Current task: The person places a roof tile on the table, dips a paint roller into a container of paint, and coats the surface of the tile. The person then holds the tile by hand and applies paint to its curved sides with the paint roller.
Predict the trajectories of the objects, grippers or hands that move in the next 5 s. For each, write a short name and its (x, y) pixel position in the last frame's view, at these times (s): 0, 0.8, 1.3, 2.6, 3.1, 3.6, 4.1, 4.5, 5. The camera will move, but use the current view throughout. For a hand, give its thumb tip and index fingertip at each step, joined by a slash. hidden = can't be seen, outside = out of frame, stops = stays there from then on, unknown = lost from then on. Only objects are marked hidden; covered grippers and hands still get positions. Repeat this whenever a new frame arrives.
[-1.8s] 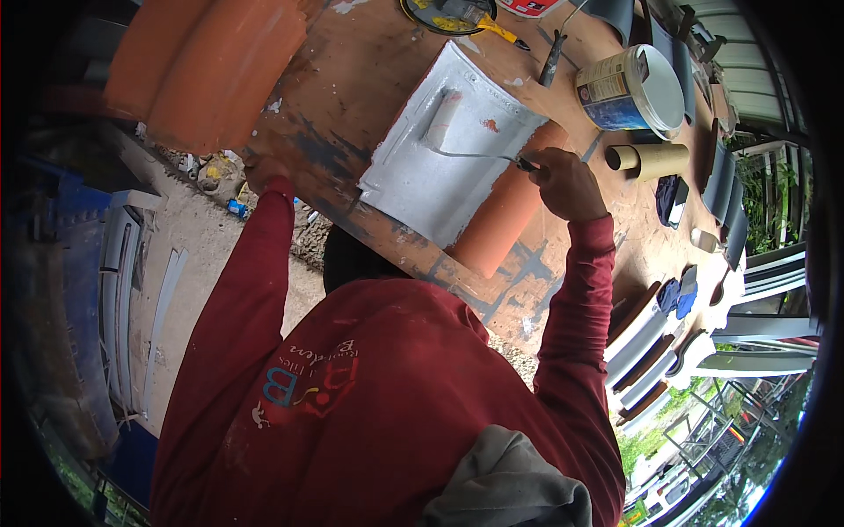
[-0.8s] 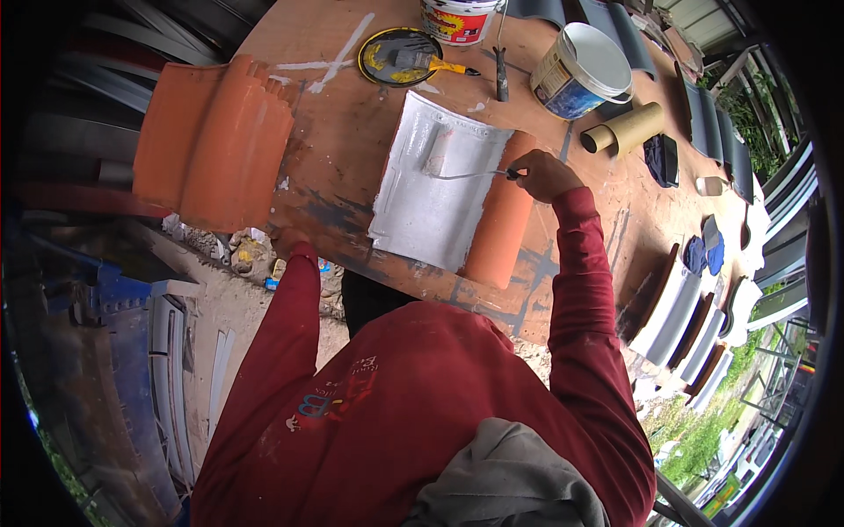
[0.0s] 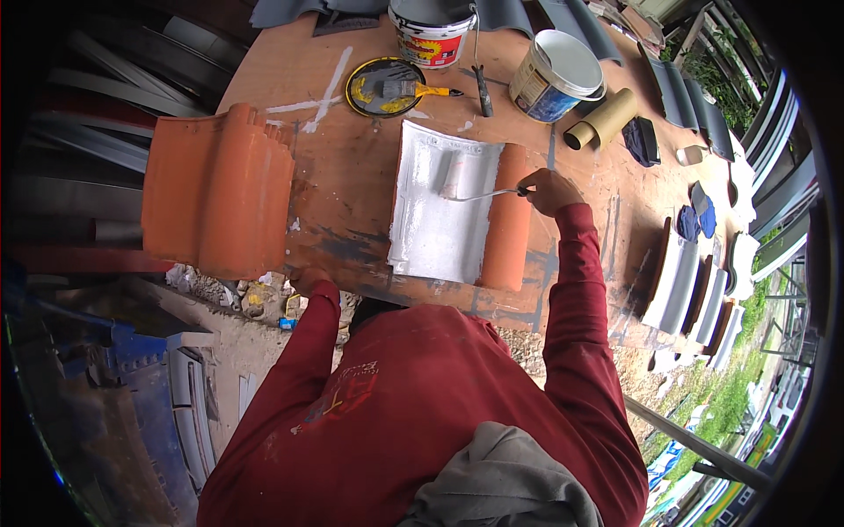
small paint roller with black handle: (483, 196) (533, 198) (521, 225) (521, 183) (508, 334) (519, 262) (529, 210) (512, 331) (528, 235)
left hand: (288, 275)/(297, 273) (314, 271)/(320, 280) (328, 213)/(333, 205) (356, 209)/(354, 194) stops
right hand: (530, 195)/(519, 187) (513, 237)/(511, 228) (502, 255)/(503, 249) (504, 220)/(503, 215) (487, 377)/(492, 364) (503, 300)/(499, 291) (518, 247)/(513, 243) (498, 372)/(494, 363) (528, 273)/(519, 270)

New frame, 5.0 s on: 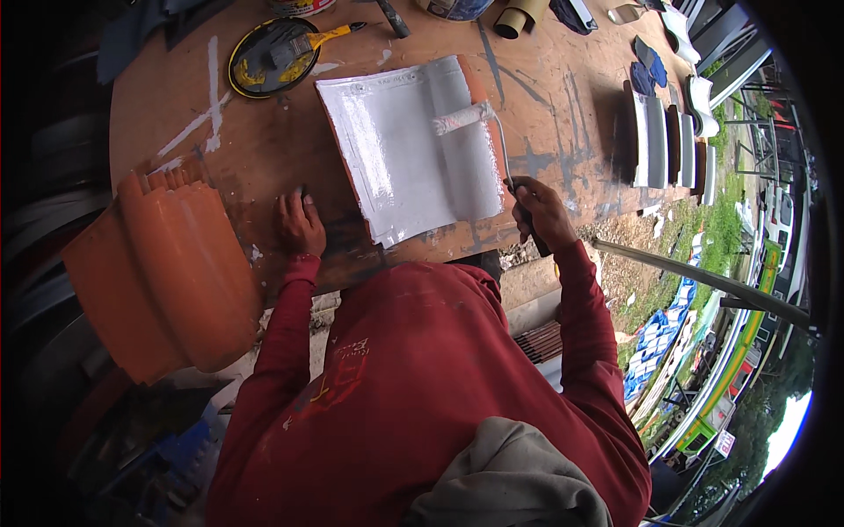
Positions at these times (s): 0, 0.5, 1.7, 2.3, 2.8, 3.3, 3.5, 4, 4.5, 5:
small paint roller with black handle: (504, 148) (513, 142) (516, 145) (524, 224) (502, 114) (515, 162) (502, 116) (506, 123) (520, 176) (528, 193)
left hand: (307, 198)/(298, 187) (308, 198)/(302, 188) (304, 198)/(294, 188) (329, 206)/(345, 205) (320, 238)/(351, 230) (308, 252)/(343, 238) (305, 256)/(335, 243) (303, 265)/(332, 247) stops
right hand: (520, 188)/(508, 186) (528, 182)/(517, 181) (530, 183)/(515, 182) (533, 258)/(519, 259) (515, 148)/(499, 151) (530, 195)/(515, 199) (514, 145)/(498, 150) (524, 149)/(508, 155) (541, 198)/(526, 207) (548, 214)/(534, 225)

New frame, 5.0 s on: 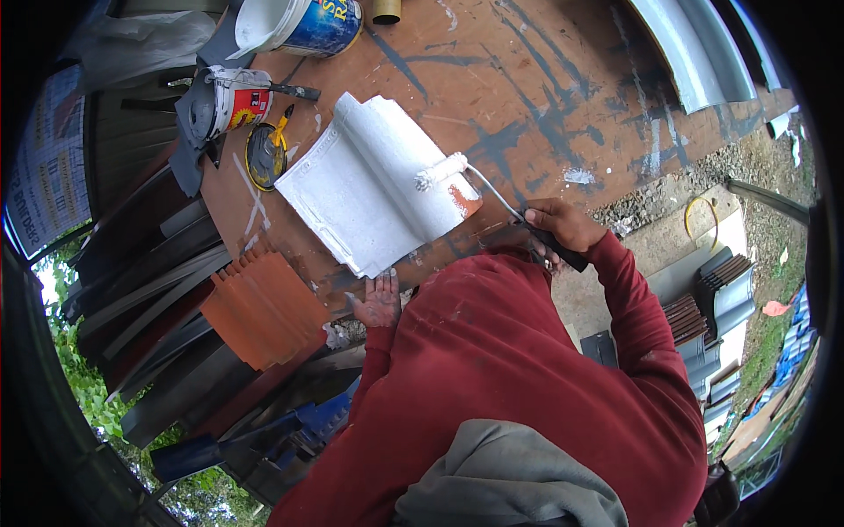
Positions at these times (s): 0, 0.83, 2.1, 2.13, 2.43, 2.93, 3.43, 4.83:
small paint roller with black handle: (493, 191) (514, 225) (450, 148) (452, 150) (529, 225) (453, 224) (317, 189) (257, 213)
curved roof tile with white paint: (376, 184) (376, 184) (376, 184) (376, 184) (376, 184) (347, 195) (336, 170) (341, 159)
left hand: (341, 291)/(371, 269) (340, 289)/(371, 265) (340, 283)/(374, 265) (340, 284)/(374, 265) (327, 285)/(365, 265) (254, 288)/(308, 257) (242, 277)/(283, 235) (269, 257)/(288, 228)
right hand: (529, 209)/(519, 226) (550, 251)/(538, 264) (481, 195)/(475, 196) (482, 197)/(476, 198) (558, 264)/(545, 265) (506, 285)/(495, 263) (406, 245)/(388, 227) (334, 252)/(305, 236)

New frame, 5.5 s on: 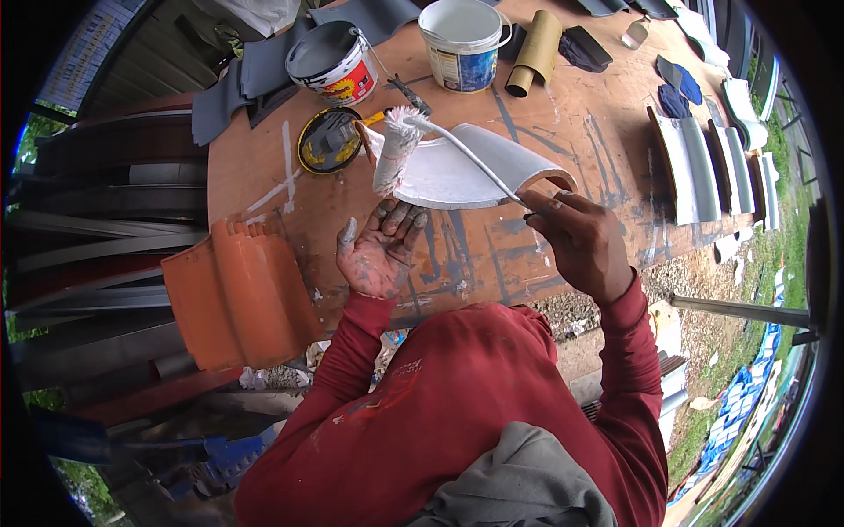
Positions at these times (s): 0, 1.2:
small paint roller with black handle: (471, 154) (552, 167)
left hand: (347, 220)/(390, 201) (323, 215)/(359, 188)
right hand: (535, 224)/(527, 196) (616, 209)/(605, 200)

